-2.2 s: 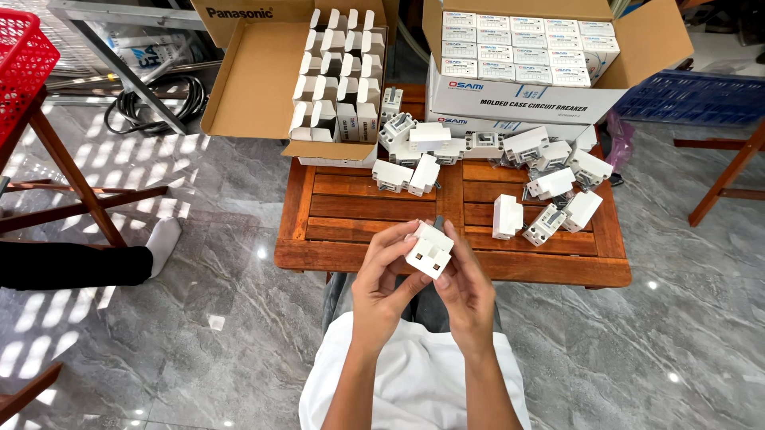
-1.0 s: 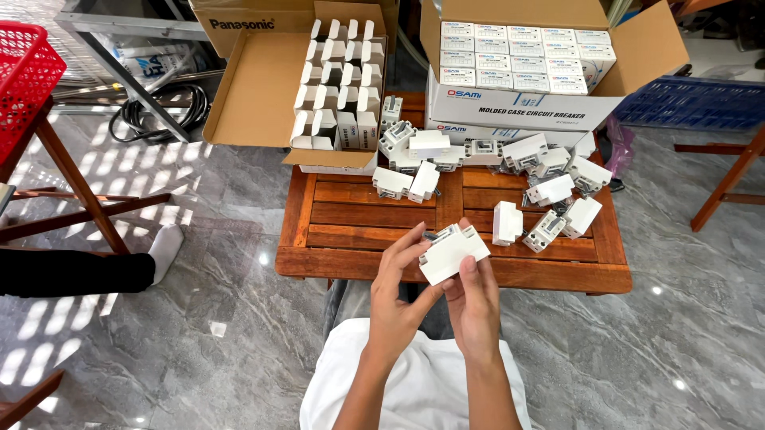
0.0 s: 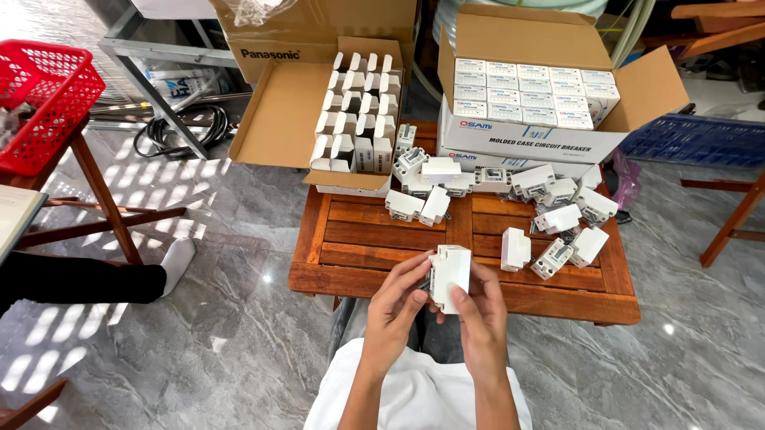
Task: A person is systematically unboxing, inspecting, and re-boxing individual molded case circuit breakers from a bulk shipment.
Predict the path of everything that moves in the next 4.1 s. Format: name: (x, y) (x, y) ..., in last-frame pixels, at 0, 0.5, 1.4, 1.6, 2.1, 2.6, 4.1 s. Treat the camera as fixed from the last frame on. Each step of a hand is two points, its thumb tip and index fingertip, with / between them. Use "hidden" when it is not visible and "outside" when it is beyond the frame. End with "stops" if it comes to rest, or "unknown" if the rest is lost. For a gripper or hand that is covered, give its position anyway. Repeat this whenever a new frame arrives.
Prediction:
white circuit breaker: (449, 278) (435, 273) (427, 274) (428, 271) (429, 274) (431, 282) (412, 272)
left hand: (422, 290)/(432, 264) (406, 282)/(411, 254) (412, 281)/(406, 243) (420, 287)/(410, 252) (436, 301)/(389, 241) (436, 300)/(427, 264) (395, 279)/(402, 264)
right hand: (455, 290)/(461, 263) (445, 304)/(455, 258) (453, 292)/(437, 268) (454, 288)/(438, 264) (459, 282)/(447, 265) (462, 280)/(429, 263) (419, 304)/(427, 266)

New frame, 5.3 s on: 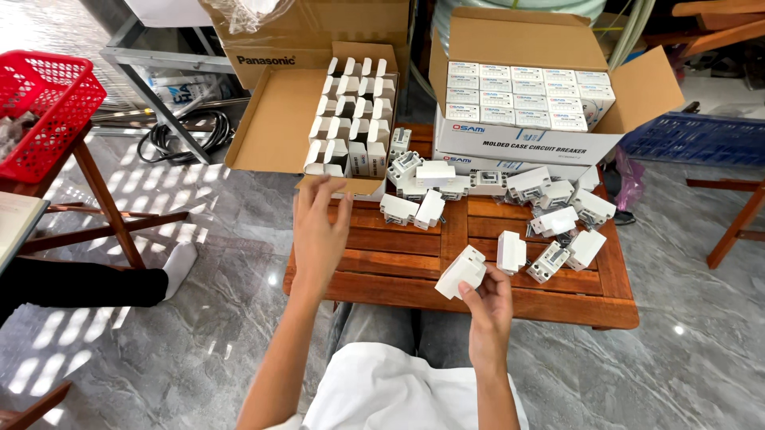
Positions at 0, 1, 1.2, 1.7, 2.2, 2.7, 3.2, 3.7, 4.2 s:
white circuit breaker: (461, 272) (467, 276) (451, 280) (436, 269) (410, 250) (409, 259) (409, 264) (407, 261) (409, 257)
small white product box: (333, 171) (368, 235) (398, 260) (406, 263) (408, 268) (412, 267) (413, 265) (413, 261) (416, 256)
left hand: (347, 196)/(347, 187) (361, 228)/(357, 207) (389, 258)/(390, 237) (401, 265)/(403, 244) (412, 275)/(406, 242) (419, 281)/(412, 246) (421, 285)/(415, 247) (415, 280)/(409, 244) (419, 275)/(411, 236)
right hand: (465, 285)/(481, 266) (470, 291)/(485, 258) (459, 292)/(463, 257) (439, 282)/(449, 258) (408, 267)/(420, 237) (414, 278)/(415, 249) (418, 277)/(417, 257) (455, 251)/(450, 237) (513, 207)/(512, 215)

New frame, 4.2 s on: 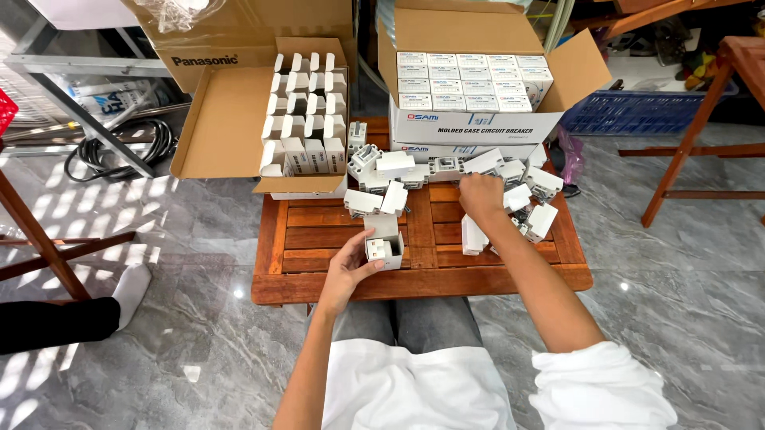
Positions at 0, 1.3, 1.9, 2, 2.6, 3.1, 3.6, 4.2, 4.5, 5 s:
small clear bag of screws: hidden (389, 228) (391, 220) (390, 218) (379, 233) (394, 247) hidden hidden hidden hidden
left hand: (389, 266)/(377, 229) (392, 265)/(377, 227) (394, 264)/(379, 226) (392, 265)/(378, 226) (392, 264)/(377, 227) (392, 265)/(378, 229) (390, 263)/(376, 226) (383, 259)/(381, 238) (376, 251)/(376, 240) (375, 256)/(376, 241)
right hand: (471, 191)/(471, 198) (395, 219)/(389, 209) (390, 240)/(382, 204) (389, 238)/(381, 206) (380, 239)/(372, 233) (398, 239)/(398, 247) (404, 244)/(394, 247) (407, 253)/(403, 228) (395, 263)/(388, 252) (393, 251)/(387, 244)

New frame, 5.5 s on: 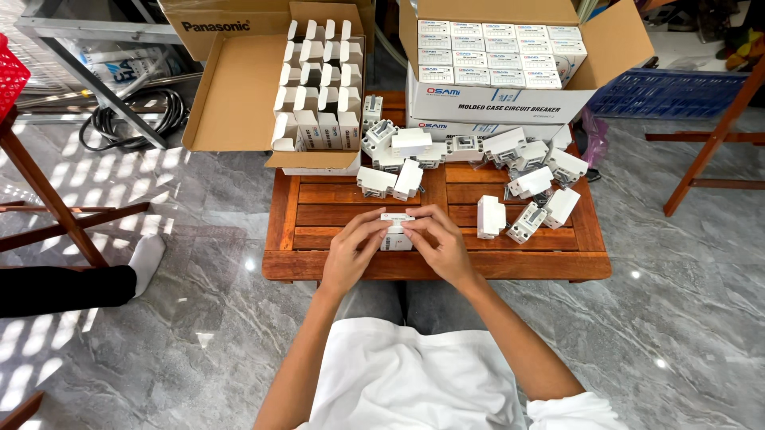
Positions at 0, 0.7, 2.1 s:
small white product box: (397, 233) (397, 233) (572, 46)
left hand: (384, 231)/(393, 222) (388, 247)/(395, 227) (475, 116)/(467, 80)
right hand: (405, 230)/(400, 225) (403, 243)/(402, 236) (556, 52)/(588, 31)

